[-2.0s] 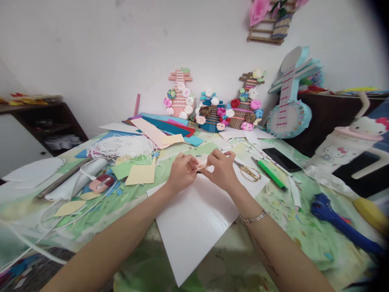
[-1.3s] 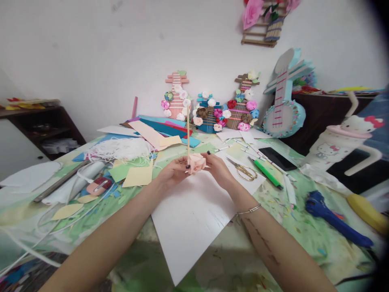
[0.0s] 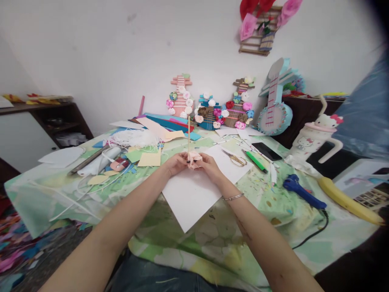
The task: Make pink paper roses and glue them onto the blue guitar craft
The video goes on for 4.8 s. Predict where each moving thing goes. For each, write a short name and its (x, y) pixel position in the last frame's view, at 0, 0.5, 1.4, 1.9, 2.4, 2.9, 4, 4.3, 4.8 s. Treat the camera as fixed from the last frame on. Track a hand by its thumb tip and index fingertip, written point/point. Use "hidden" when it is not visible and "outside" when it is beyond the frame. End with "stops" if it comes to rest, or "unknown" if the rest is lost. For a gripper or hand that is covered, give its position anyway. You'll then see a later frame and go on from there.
thin wooden stick: (189, 136) (188, 137) (189, 138) (190, 138) (190, 138) (190, 138) (190, 138) (187, 150) (181, 149)
left hand: (189, 164)/(192, 158) (188, 165)/(193, 158) (188, 165)/(193, 158) (189, 166)/(193, 158) (188, 166)/(193, 159) (188, 166)/(194, 158) (191, 166)/(194, 157) (190, 156)/(193, 150) (183, 155)/(182, 151)
right hand: (195, 162)/(194, 157) (194, 163)/(192, 158) (194, 164)/(192, 160) (195, 164)/(193, 159) (195, 164)/(193, 159) (195, 164)/(193, 159) (196, 163)/(194, 159) (199, 162)/(197, 160) (202, 157)/(202, 155)

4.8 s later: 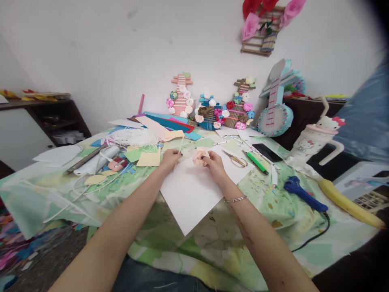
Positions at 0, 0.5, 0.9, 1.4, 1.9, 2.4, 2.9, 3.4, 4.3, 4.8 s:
thin wooden stick: (181, 149) (186, 157) (190, 163) (195, 171) stops
left hand: (183, 155)/(182, 151) (194, 160)/(196, 151) (192, 155)/(193, 153) (193, 159)/(198, 153) (192, 158)/(197, 152) (193, 157)/(194, 154) (196, 158)/(195, 157) (196, 159)/(195, 160) (194, 159)/(200, 156) (197, 158)/(197, 154)

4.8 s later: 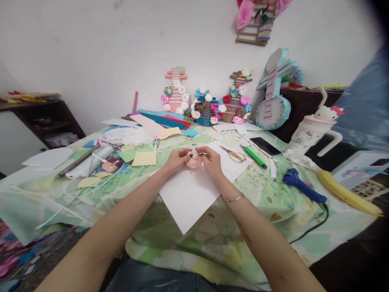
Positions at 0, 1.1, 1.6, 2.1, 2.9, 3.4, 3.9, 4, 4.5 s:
pale pink paper rose: (194, 160) (198, 145) (190, 140) (188, 139) (196, 136) stops
dark blue guitar craft with flowers: (205, 112) (205, 112) (205, 112) (204, 109) (198, 116) stops
left hand: (194, 155)/(194, 151) (198, 141)/(200, 140) (193, 142)/(190, 134) (191, 143)/(187, 134) (201, 138)/(195, 130) (200, 139)/(193, 130) (199, 139)/(196, 131) (199, 139)/(195, 131) (197, 142)/(195, 130)
right hand: (203, 157)/(196, 152) (200, 143)/(196, 132) (207, 118)/(207, 120) (208, 116)/(208, 119) (204, 139)/(206, 137) (204, 141)/(206, 139) stops

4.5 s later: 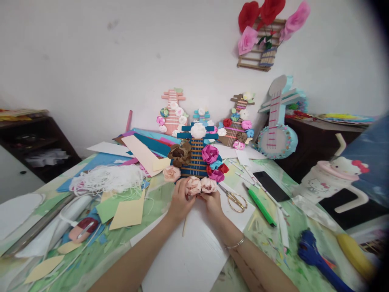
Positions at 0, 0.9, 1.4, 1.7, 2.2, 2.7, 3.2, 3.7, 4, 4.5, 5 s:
pale pink paper rose: (193, 186) (197, 170) (196, 171) (198, 173) (197, 186) (200, 207) (200, 208) (212, 211) (212, 222) (205, 237) (209, 230)
dark blue guitar craft with flowers: (196, 161) (194, 163) (194, 164) (197, 165) (197, 178) (197, 214) (196, 214) (206, 215) (207, 223) (202, 236) (204, 234)
left hand: (192, 192)/(190, 179) (195, 180)/(194, 168) (194, 180)/(195, 170) (194, 182)/(197, 173) (193, 199)/(193, 184) (191, 224)/(195, 207) (181, 246)/(176, 250) (179, 231)/(177, 228) (171, 226)/(167, 232) (186, 255)/(200, 225) (201, 238)/(219, 233)
right hand: (200, 192)/(202, 184) (200, 192)/(201, 183) (198, 194)/(200, 183) (198, 197)/(200, 185) (197, 216)/(201, 203) (205, 256)/(205, 251) (207, 246)/(213, 228) (216, 249)/(228, 229) (222, 264)/(235, 240) (216, 281)/(227, 250) (250, 280)/(243, 271)

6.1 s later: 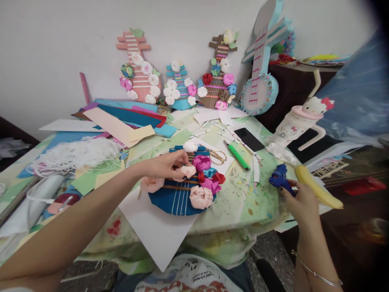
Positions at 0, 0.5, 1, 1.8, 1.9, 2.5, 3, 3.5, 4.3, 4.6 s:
pale pink paper rose: (187, 171) (189, 172) (190, 171) (190, 178) (189, 178) (189, 176) (192, 175) (193, 172) (186, 169) (182, 165)
blue hot glue gun: (281, 179) (290, 182) (349, 198) (259, 185) (252, 185) (247, 183) (250, 183) (252, 184) (229, 181) (217, 173)
left hand: (184, 175)/(189, 166) (185, 175)/(182, 171) (186, 176)/(182, 173) (183, 184)/(185, 183) (183, 184)/(186, 180) (186, 185)/(184, 178) (187, 184)/(192, 175) (188, 179)/(192, 173) (181, 175)/(183, 166) (179, 169)/(179, 161)
right hand: (283, 188)/(285, 181) (286, 189)/(290, 185) (335, 205)/(340, 203) (262, 197)/(250, 194) (256, 195)/(243, 193) (251, 192)/(241, 192) (252, 193)/(240, 191) (254, 195)/(243, 193) (230, 191)/(232, 198) (217, 181)/(230, 192)

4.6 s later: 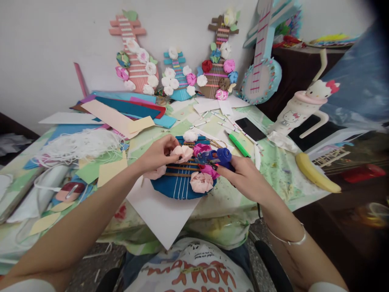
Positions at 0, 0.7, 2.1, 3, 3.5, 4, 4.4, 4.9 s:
blue hot glue gun: (217, 158) (200, 153) (205, 156) (197, 156) (205, 156) (216, 157) (207, 160) (208, 159)
right hand: (217, 166)/(229, 176) (201, 163)/(206, 167) (209, 163)/(215, 167) (200, 165)/(205, 167) (209, 165)/(214, 167) (218, 165)/(222, 169) (210, 167)/(214, 170) (212, 166)/(218, 172)

